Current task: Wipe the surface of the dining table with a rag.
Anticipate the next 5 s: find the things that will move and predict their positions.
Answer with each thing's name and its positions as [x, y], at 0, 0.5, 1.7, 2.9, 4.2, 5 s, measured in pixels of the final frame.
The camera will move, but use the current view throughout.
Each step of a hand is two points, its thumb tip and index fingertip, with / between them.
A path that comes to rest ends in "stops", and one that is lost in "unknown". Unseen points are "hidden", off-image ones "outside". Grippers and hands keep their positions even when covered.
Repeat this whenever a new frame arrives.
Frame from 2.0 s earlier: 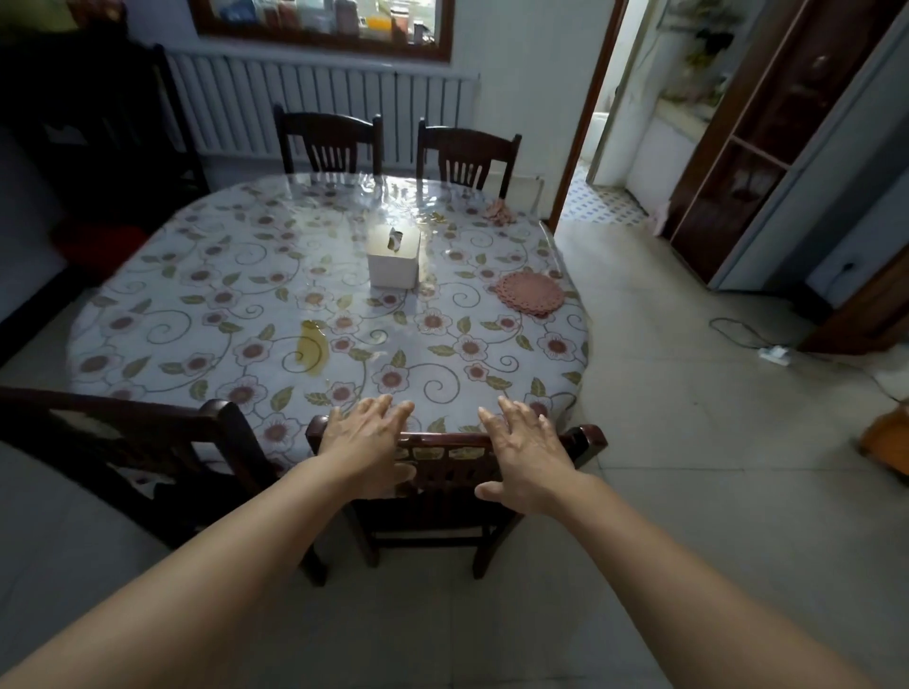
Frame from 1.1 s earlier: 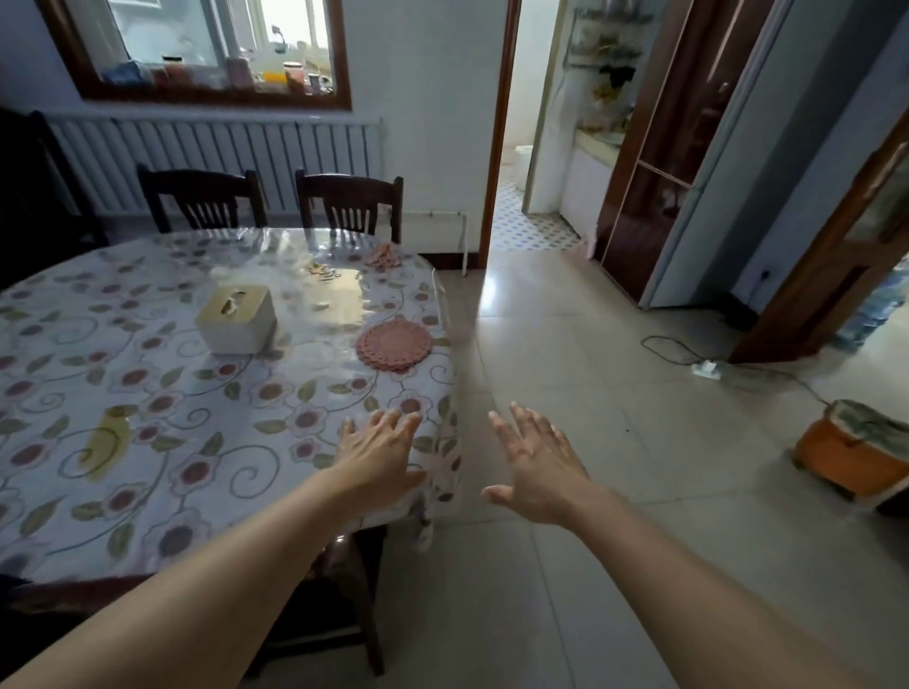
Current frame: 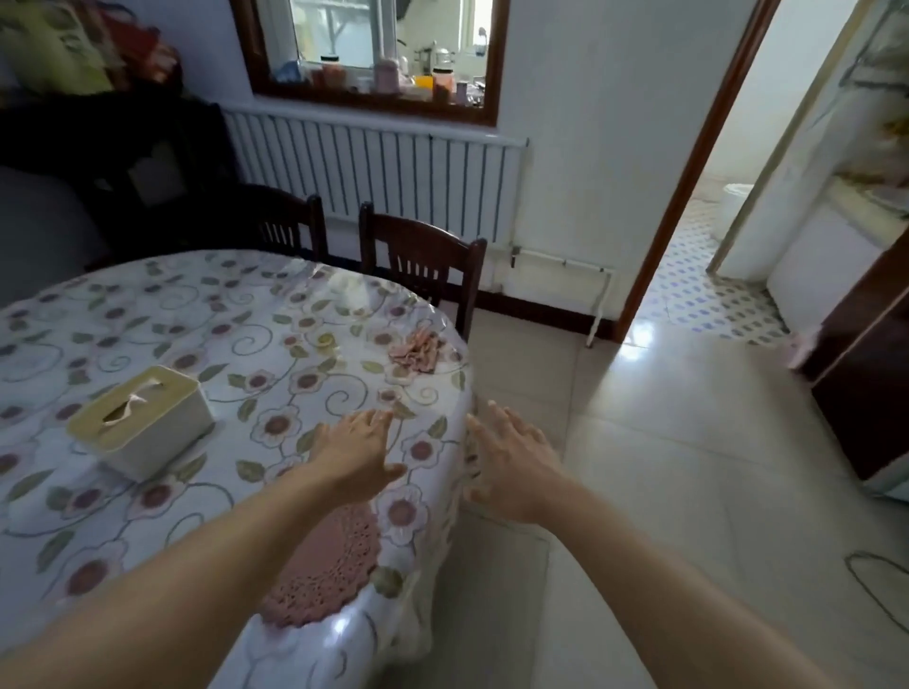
pink striped rag: [416, 351] [416, 351] [411, 331] [339, 323] [378, 293] [299, 337]
left hand: [410, 457]/[391, 398] [412, 383]/[381, 351] [380, 321]/[383, 322] [294, 355]/[276, 351] [329, 322]/[324, 315] [253, 366]/[234, 363]
right hand: [460, 481]/[465, 404] [448, 381]/[435, 344] [381, 309]/[384, 310] [315, 329]/[306, 316] [355, 292]/[351, 283] [288, 346]/[265, 346]

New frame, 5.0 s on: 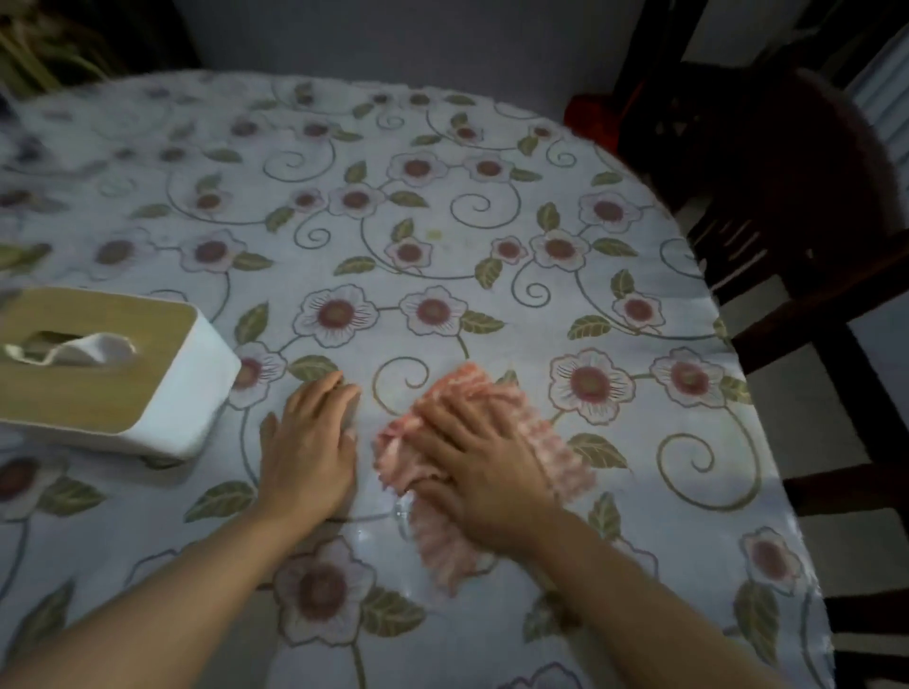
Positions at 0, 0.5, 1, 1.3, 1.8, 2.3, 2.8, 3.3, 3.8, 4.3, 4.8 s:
pink striped rag: [472, 462] [406, 425] [492, 578] outside outside outside outside outside outside outside outside
left hand: [348, 430]/[351, 390] [268, 457]/[277, 408] [253, 583]/[267, 521] outside/[260, 674] outside outside outside/[73, 677] outside outside outside outside
right hand: [416, 471]/[411, 416] [336, 446]/[334, 388] [407, 578]/[439, 489] outside outside outside outside/[174, 623] outside outside outside outside

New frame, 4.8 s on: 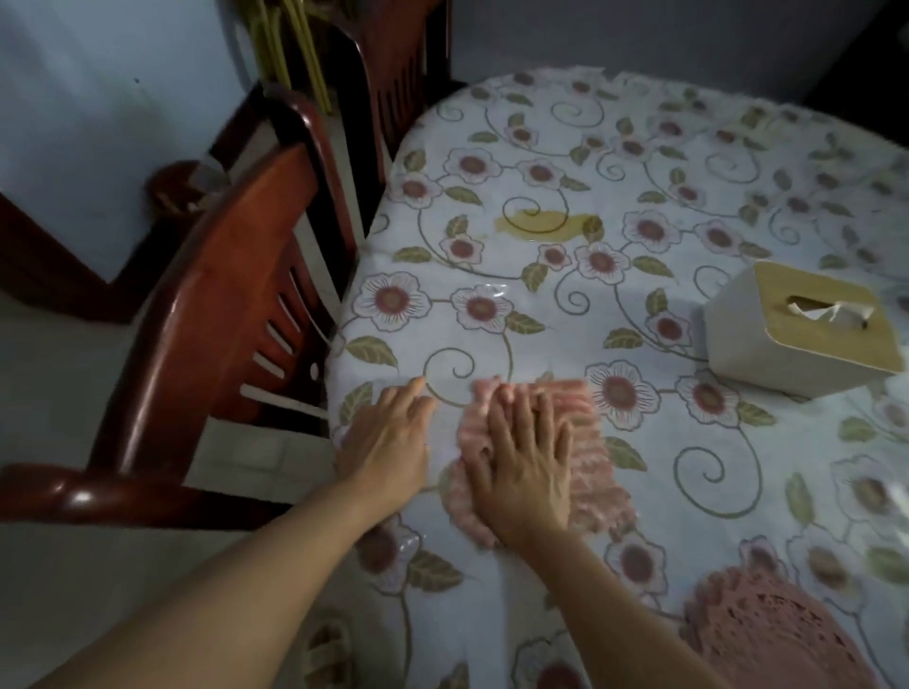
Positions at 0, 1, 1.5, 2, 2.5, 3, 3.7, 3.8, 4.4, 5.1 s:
pink striped rag: [537, 457] [510, 399] [458, 367] [541, 307] [591, 216] [543, 211] [509, 235] [483, 245] [417, 327] [549, 403]
left hand: [424, 434]/[432, 397] [443, 321]/[457, 309] [425, 285]/[448, 278] [482, 232]/[492, 234] [539, 174]/[565, 174] [533, 172]/[565, 172] [501, 184]/[532, 189] [498, 193]/[533, 197] [484, 271]/[525, 278] [537, 280]/[559, 293]
right hand: [470, 443]/[498, 390] [471, 361]/[495, 330] [417, 334]/[451, 318] [549, 263]/[574, 262] [608, 172]/[629, 186] [530, 188]/[555, 185] [486, 208]/[520, 207] [452, 232]/[478, 228] [384, 325]/[419, 303] [558, 356]/[607, 382]

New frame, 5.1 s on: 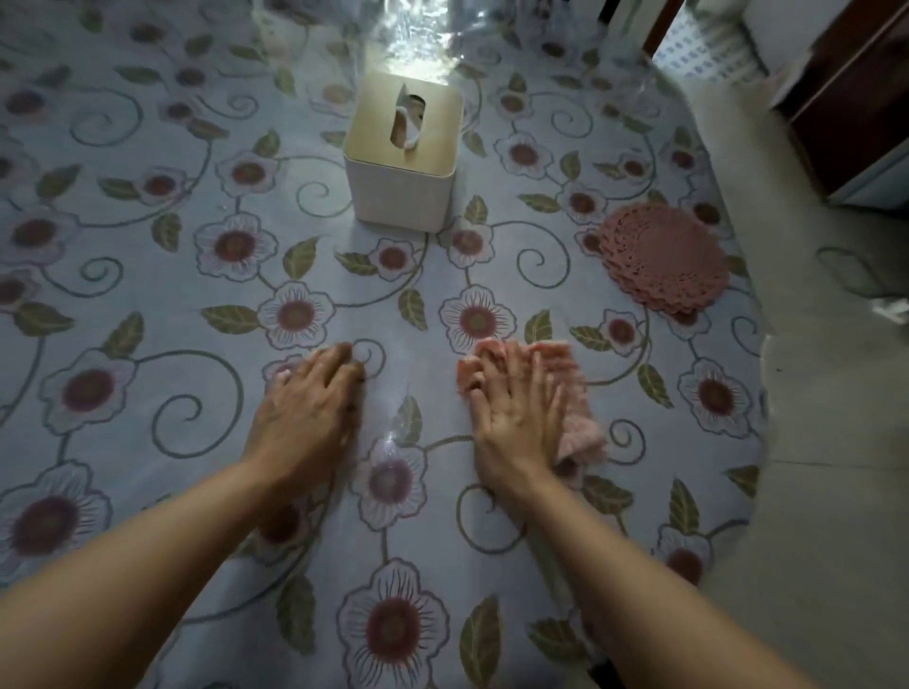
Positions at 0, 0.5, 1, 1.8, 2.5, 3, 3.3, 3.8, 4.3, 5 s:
pink striped rag: [531, 403] [442, 299] [298, 297] [334, 520] [61, 582] outside outside outside outside [15, 214]
left hand: [356, 408]/[354, 378] [200, 336]/[211, 291] [86, 370]/[90, 314] [104, 530]/[118, 445] outside outside outside outside outside outside
right hand: [478, 389]/[491, 339] [384, 269]/[406, 234] [221, 289]/[233, 247] [297, 578]/[289, 502] outside outside outside outside outside outside/[35, 192]

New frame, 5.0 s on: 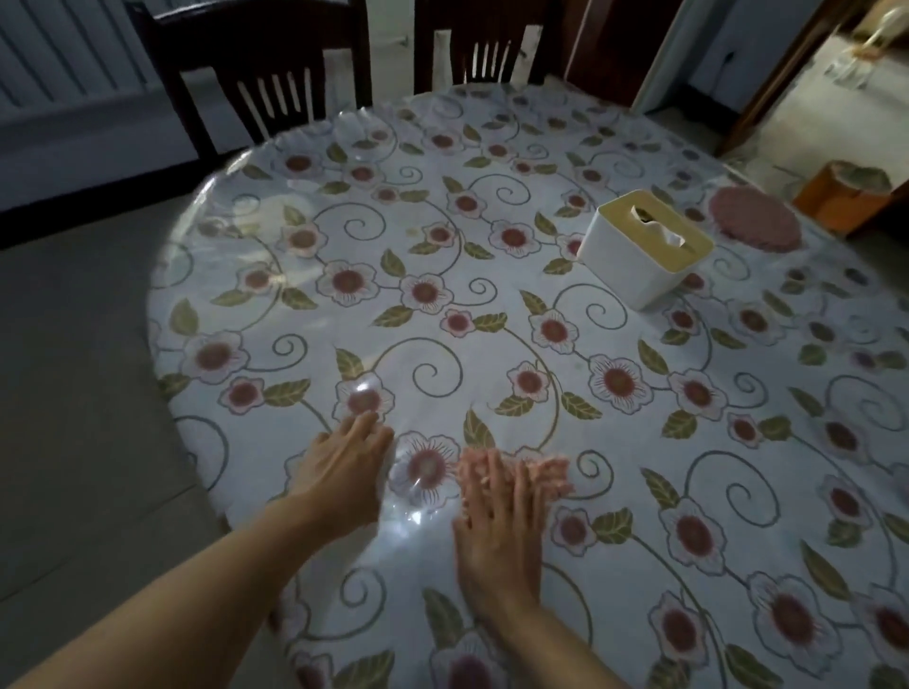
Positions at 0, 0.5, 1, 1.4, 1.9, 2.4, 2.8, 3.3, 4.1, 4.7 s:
pink striped rag: [511, 480] [609, 359] [657, 391] [615, 334] [559, 271] [491, 315] [339, 379] [348, 360] [442, 270] [483, 243]
left hand: [386, 487]/[395, 433] [396, 373]/[410, 353] [453, 341]/[477, 314] [480, 307]/[493, 288] [440, 310]/[455, 288] [339, 321]/[363, 300] [287, 341]/[313, 307] [295, 337]/[315, 307] [349, 206]/[370, 192] [345, 198]/[369, 185]
right hand: [459, 504]/[472, 459] [559, 345]/[579, 321] [629, 380]/[658, 363] [594, 327]/[606, 305] [527, 268]/[544, 245] [465, 321]/[480, 287] [272, 415]/[300, 360] [307, 401]/[312, 344] [427, 264]/[451, 249] [460, 229]/[493, 220]

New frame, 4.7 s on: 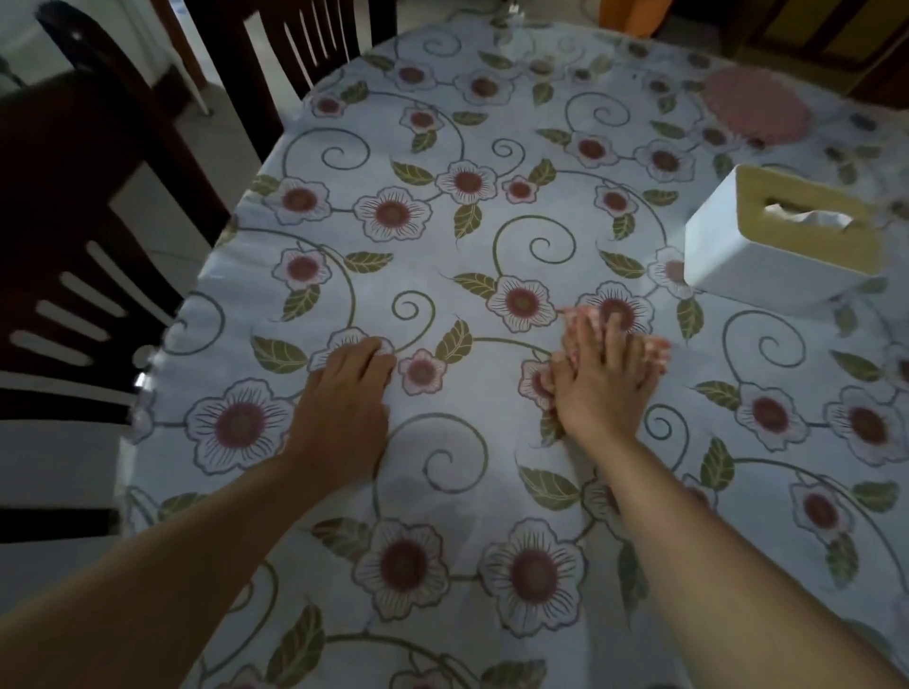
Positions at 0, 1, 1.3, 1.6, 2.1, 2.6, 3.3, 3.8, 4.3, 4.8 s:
pink striped rag: [611, 355] [608, 592] outside outside outside [291, 547] [528, 340] [482, 257] [425, 322] [248, 364]
left hand: [370, 418]/[384, 370] [483, 573]/[522, 521] [465, 678]/[513, 637] outside/[454, 659] [239, 604]/[299, 546] [248, 471]/[284, 441] [361, 306]/[388, 283] [364, 274]/[384, 248] [308, 262]/[334, 232] [237, 275]/[279, 262]
right hand: [559, 349]/[587, 309] [579, 634]/[590, 560] outside outside outside/[363, 652] [279, 578]/[274, 510] [513, 337]/[504, 328] [460, 269]/[473, 215] [394, 328]/[440, 294] [230, 339]/[263, 334]

